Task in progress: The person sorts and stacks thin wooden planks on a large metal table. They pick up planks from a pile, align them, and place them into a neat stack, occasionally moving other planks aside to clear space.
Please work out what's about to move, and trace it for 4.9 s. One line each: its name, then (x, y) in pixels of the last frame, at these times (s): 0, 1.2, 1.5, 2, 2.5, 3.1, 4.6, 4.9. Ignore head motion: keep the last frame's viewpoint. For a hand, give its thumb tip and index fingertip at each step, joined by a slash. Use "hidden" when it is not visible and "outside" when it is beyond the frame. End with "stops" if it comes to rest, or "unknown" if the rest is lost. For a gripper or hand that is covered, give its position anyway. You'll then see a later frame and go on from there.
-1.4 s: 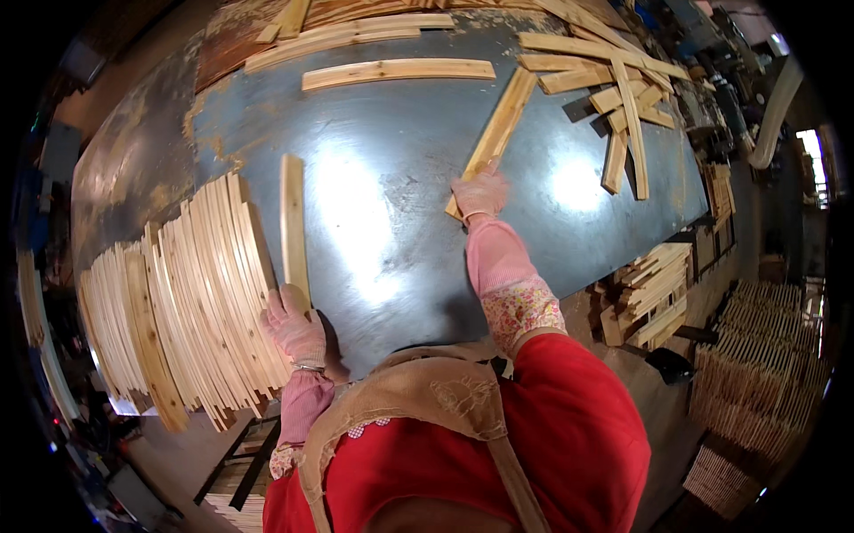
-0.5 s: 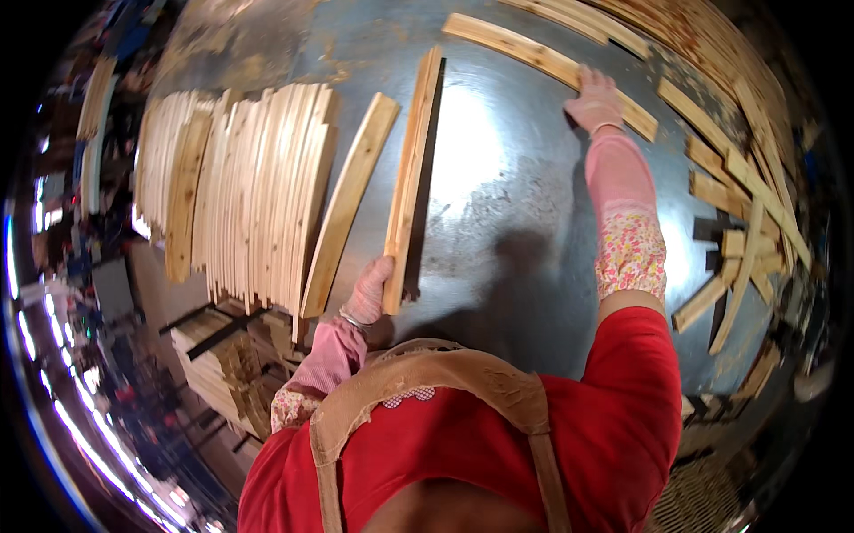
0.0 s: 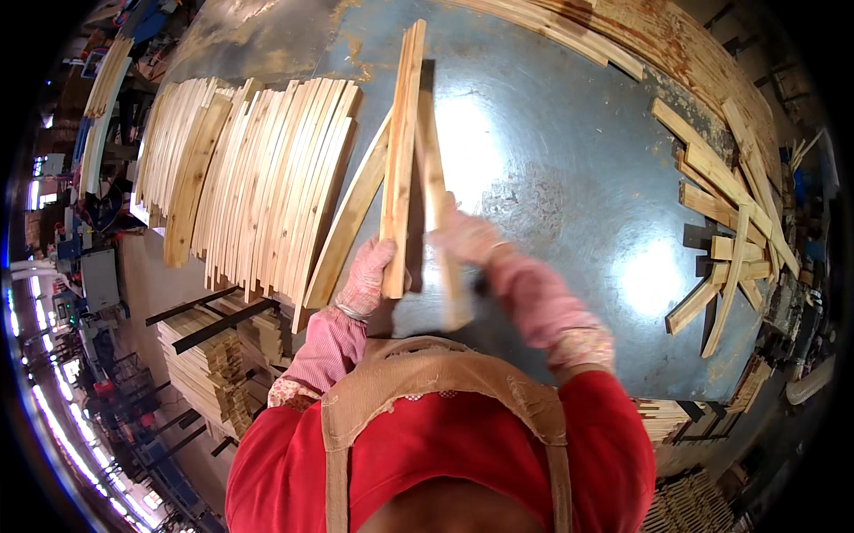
small bunch of wooden planks: (403, 157) (267, 263) (271, 250) (428, 203) (562, 194) (484, 145) hidden hidden
thin wooden plank: (350, 213) (328, 264) hidden hidden hidden hidden hidden hidden
thin wooden plank: hidden hidden hidden hidden hidden hidden (492, 56) (468, 143)
left hand: (389, 240)/(403, 233) (303, 332)/(302, 317) (300, 317)/(304, 301) (413, 284)/(413, 264) (389, 228)/(371, 206) (384, 236)/(367, 211) (395, 240)/(376, 217) (400, 227)/(381, 208)
right hand: (439, 238)/(456, 194) (354, 236)/(367, 223) (336, 254)/(364, 243) (438, 308)/(451, 285) (561, 276)/(548, 280) (510, 233)/(508, 227) (513, 128)/(534, 96) (481, 225)/(501, 195)

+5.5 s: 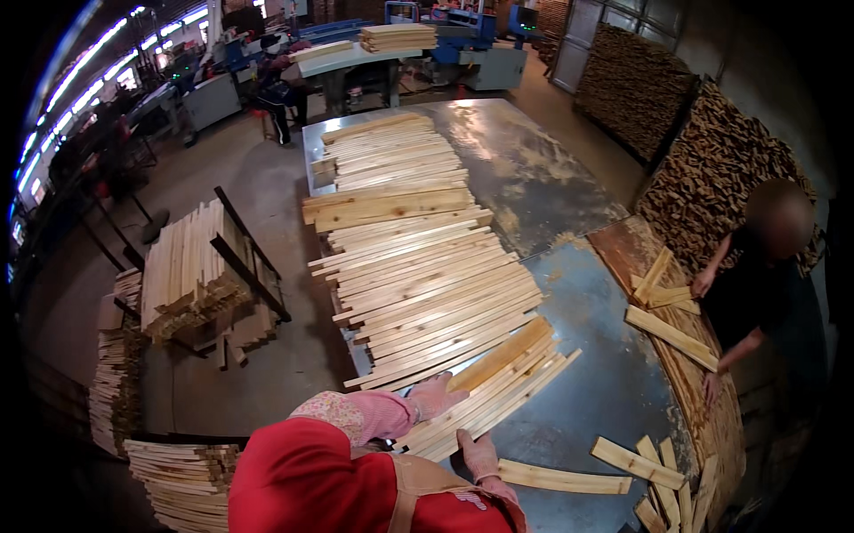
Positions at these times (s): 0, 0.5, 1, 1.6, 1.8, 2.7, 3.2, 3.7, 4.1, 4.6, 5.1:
bundle of wooden planks: (494, 389) (493, 394) (485, 370) hidden hidden hidden hidden hidden hidden hidden hidden
thin wooden plank: (638, 464) (638, 464) (709, 434) (727, 396) (693, 383) (470, 323) (639, 518) (601, 440) hidden hidden hidden
thin wooden plank: hidden hidden (642, 381) (642, 381) (642, 381) (584, 448) (617, 426) (617, 426) (609, 407) (557, 427) (527, 389)
thin wooden plank: hidden hidden hidden hidden hidden (587, 530) (602, 503) (602, 500) (537, 518) stops
thin wooden plank: hidden hidden hidden hidden hidden hidden (669, 433) (669, 433) (669, 433) (622, 406) (598, 376)
thin wooden plank: hidden hidden hidden hidden hidden hidden hidden hidden (705, 452) (705, 452) (657, 422)
left hand: (467, 393)/(447, 377) (463, 404)/(452, 382) (497, 443)/(513, 419) (566, 417)/(557, 395) (552, 422)/(539, 408) (420, 301)/(419, 284) (516, 430)/(510, 426) (465, 409)/(482, 390) (506, 451)/(511, 428) (516, 462)/(514, 449) (471, 429)/(485, 400)
right hand: (460, 430)/(484, 424) (456, 431)/(486, 422) (532, 456)/(555, 450) (555, 439)/(566, 427) (624, 410)/(640, 406) (577, 508)/(595, 502) (544, 495)/(568, 491) (551, 495)/(565, 492) (588, 463)/(604, 458) (564, 429)/(591, 425) (626, 455)/(644, 438)

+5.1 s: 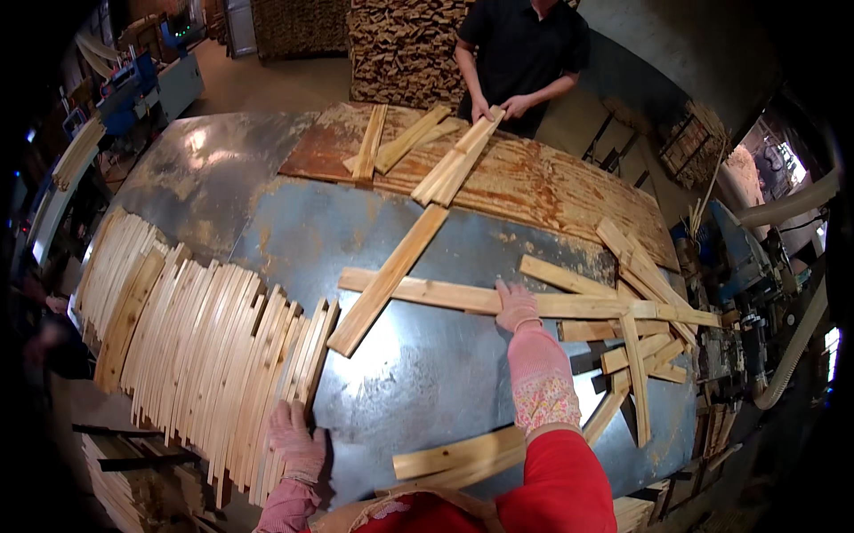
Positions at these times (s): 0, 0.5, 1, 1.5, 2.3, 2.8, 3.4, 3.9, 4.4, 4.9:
thin wooden plank: (467, 473) (467, 473) (467, 473) (467, 473) (467, 473) (467, 473) (467, 473) (467, 473) (460, 418) hidden
thin wooden plank: (460, 453) (460, 453) (460, 453) (460, 453) (477, 461) (451, 413) hidden hidden hidden hidden
thin wooden plank: (388, 277) (391, 275) (377, 298) (376, 374) hidden hidden hidden hidden hidden hidden
thin wooden plank: (447, 294) (436, 295) (417, 308) (335, 432) hidden hidden hidden hidden hidden hidden
thin wooden plank: hidden (543, 316) (543, 316) (535, 313) (395, 389) hidden hidden hidden hidden hidden
thin wooden plank: hidden (505, 369) (505, 369) (505, 369) (505, 369) (505, 369) (485, 348) (352, 388) hidden hidden
wide bundle of wooden planks: hidden hidden hidden hidden hidden hidden hidden (281, 414) (303, 413) (342, 414)
left hand: (318, 433)/(295, 404) (386, 317)/(369, 295) (378, 341)/(362, 316) (362, 451)/(345, 428) (393, 433)/(388, 434) (339, 448)/(318, 427) (316, 471)/(295, 450) (315, 470)/(289, 452) (230, 454)/(223, 455) (303, 496)/(296, 497)
right hand: (495, 312)/(496, 283) (447, 375)/(452, 343) (445, 358)/(448, 344) (495, 346)/(516, 332) (437, 477)/(433, 451) (487, 438)/(491, 409) (521, 389)/(527, 360) (332, 440)/(342, 408) (456, 416)/(475, 400) (388, 385)/(404, 380)

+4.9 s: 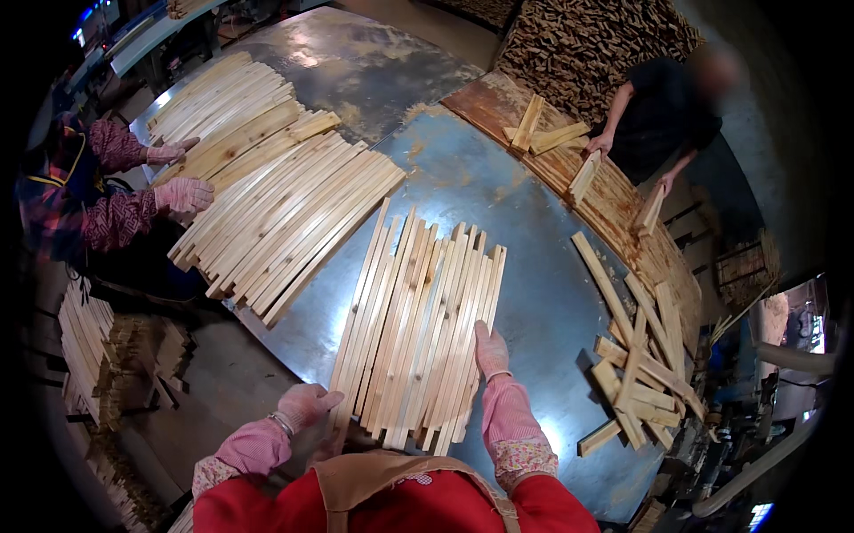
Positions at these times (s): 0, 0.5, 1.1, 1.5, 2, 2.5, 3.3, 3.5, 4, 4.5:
wide bundle of wooden planks: (420, 333) (413, 313) (484, 194) (416, 298) (395, 317) (381, 303) (376, 294) stops
thin wooden plank: hidden (556, 243) (556, 243) (556, 243) (556, 243) (556, 243) (547, 289) (544, 308) (491, 365) (439, 359)
thin wooden plank: hidden hidden hidden (563, 316) (563, 316) (563, 316) (563, 316) (563, 316) (563, 316) (572, 372)
left hand: (339, 399)/(322, 398) (375, 282)/(359, 265) (392, 191)/(397, 145) (338, 271)/(345, 271) (295, 331)/(299, 319) (367, 363)/(355, 339) (414, 372)/(416, 342) (441, 377)/(442, 345) (421, 397)/(417, 387) (492, 406)/(484, 386)
right hand: (476, 324)/(481, 328) (464, 306)/(478, 302) (567, 268)/(605, 226) (524, 348)/(498, 325) (416, 390)/(429, 372) (460, 353)/(471, 334) (552, 361)/(571, 344) (524, 387)/(535, 369) (508, 421)/(521, 410) (537, 432)/(562, 418)

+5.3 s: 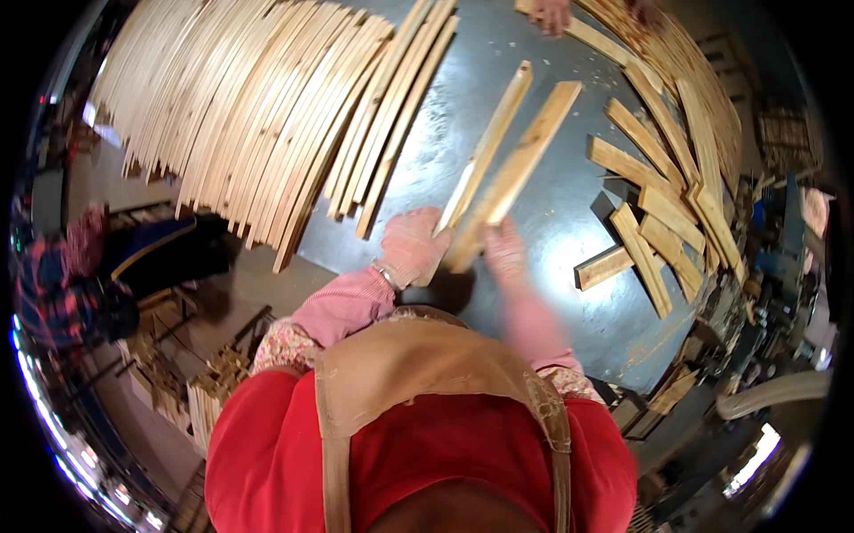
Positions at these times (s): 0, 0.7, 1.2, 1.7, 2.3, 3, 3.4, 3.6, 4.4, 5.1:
bundle of wooden planks: (391, 107) (388, 120) (363, 166) (257, 225) (348, 150) hidden hidden hidden hidden hidden
long wooden plank: (324, 160) (324, 160) (323, 164) (258, 130) (282, 118) (272, 136) stops
thin wooden plank: hidden hidden hidden hidden hidden (634, 260) (512, 174) (385, 142) hidden hidden
thin wooden plank: hidden hidden hidden hidden hidden (672, 253) (672, 253) (671, 253) (478, 210) hidden
thin wooden plank: hidden hidden hidden hidden hidden (658, 190) (658, 190) (658, 190) (658, 190) (566, 190)
left hand: (452, 234)/(437, 226) (371, 205)/(341, 179) (302, 273)/(291, 263) (215, 204)/(165, 145) (261, 196)/(234, 176) (507, 216)/(514, 178) (493, 216)/(471, 204) (349, 211)/(334, 181) (435, 211)/(432, 180) (454, 205)/(442, 177)
right hand: (481, 223)/(497, 208) (386, 144)/(411, 131) (382, 171)/(408, 138) (203, 72)/(218, 1) (330, 194)/(364, 170) (613, 227)/(605, 218) (597, 257)/(595, 251) (659, 238)/(655, 235) (628, 222)/(625, 212) (478, 227)/(471, 225)

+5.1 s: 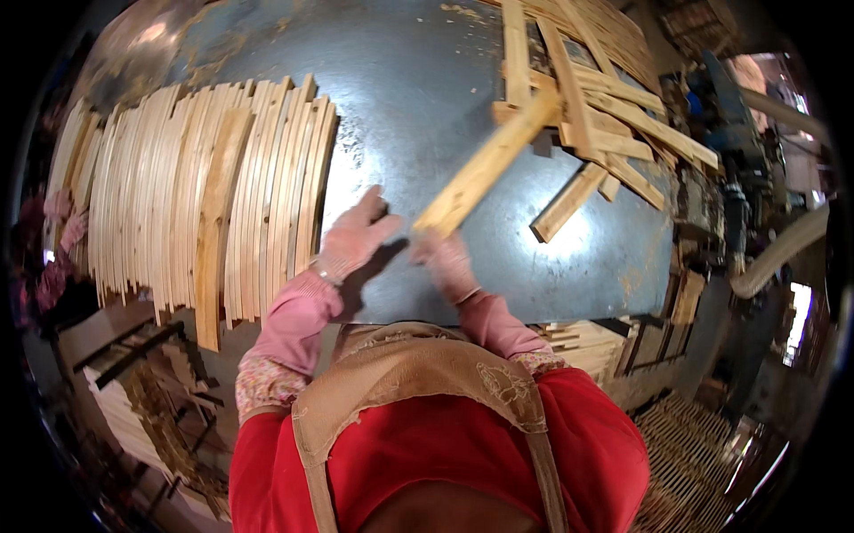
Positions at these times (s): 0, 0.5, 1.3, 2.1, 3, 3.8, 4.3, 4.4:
thin wooden plank: (487, 163) (326, 180) hidden hidden hidden hidden hidden hidden
thin wooden plank: (567, 87) (567, 87) (445, 97) (377, 162) outside (293, 1) stops
thin wooden plank: (515, 51) (515, 51) (497, 48) (452, 172) hidden hidden hidden hidden
thin wooden plank: hidden hidden hidden (563, 167) (563, 167) (528, 188) (500, 176) (504, 174)
thin wooden plank: hidden hidden hidden (609, 148) (609, 148) (609, 148) (609, 185) (605, 201)
left hand: (391, 219)/(374, 199) (315, 278)/(295, 250) (425, 166)/(428, 169) (323, 217)/(377, 201) (197, 55)/(205, 53) (492, 231)/(481, 226) (465, 233)/(453, 225) (468, 232)/(455, 222)
right hand: (423, 230)/(417, 230) (504, 134)/(534, 122) (474, 87)/(503, 74) (446, 231)/(448, 208) (396, 275)/(394, 252) (513, 211)/(511, 206) (549, 189)/(537, 199) (534, 215)/(525, 222)

